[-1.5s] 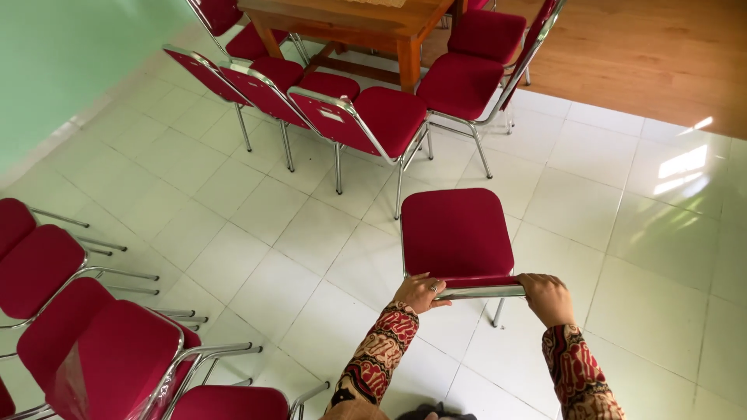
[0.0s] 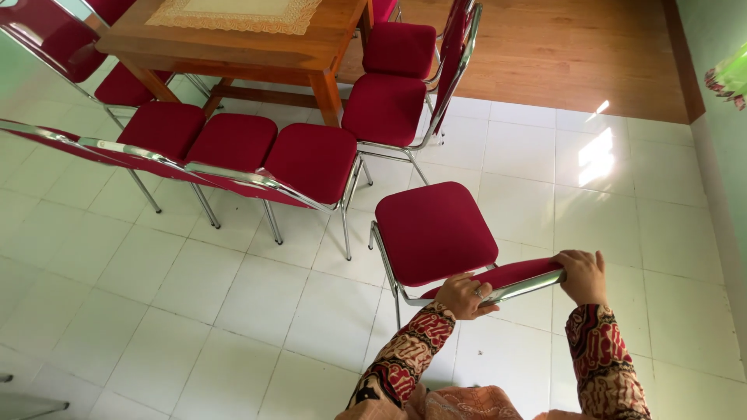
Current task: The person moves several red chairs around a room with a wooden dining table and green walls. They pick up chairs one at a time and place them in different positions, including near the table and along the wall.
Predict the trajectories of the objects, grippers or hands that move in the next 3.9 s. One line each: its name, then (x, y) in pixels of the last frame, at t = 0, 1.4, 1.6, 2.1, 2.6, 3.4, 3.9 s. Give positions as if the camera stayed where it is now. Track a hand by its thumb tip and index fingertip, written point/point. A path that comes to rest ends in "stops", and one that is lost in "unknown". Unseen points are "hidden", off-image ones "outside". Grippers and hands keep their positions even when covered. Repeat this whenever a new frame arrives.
red padded chair with chrome frame: (446, 251) (479, 198) (483, 188) (489, 172) (507, 152) (525, 132) (516, 94)
left hand: (499, 310)/(484, 293) (578, 165)/(557, 164) (569, 147)/(548, 147) (540, 129)/(521, 135) (576, 87)/(561, 94) (579, 94)/(562, 102) (552, 38)/(538, 47)
right hand: (562, 272)/(553, 260) (597, 157)/(590, 153) (583, 135)/(579, 133) (542, 104)/(537, 102) (559, 69)/(549, 72) (570, 81)/(561, 84) (555, 41)/(549, 42)

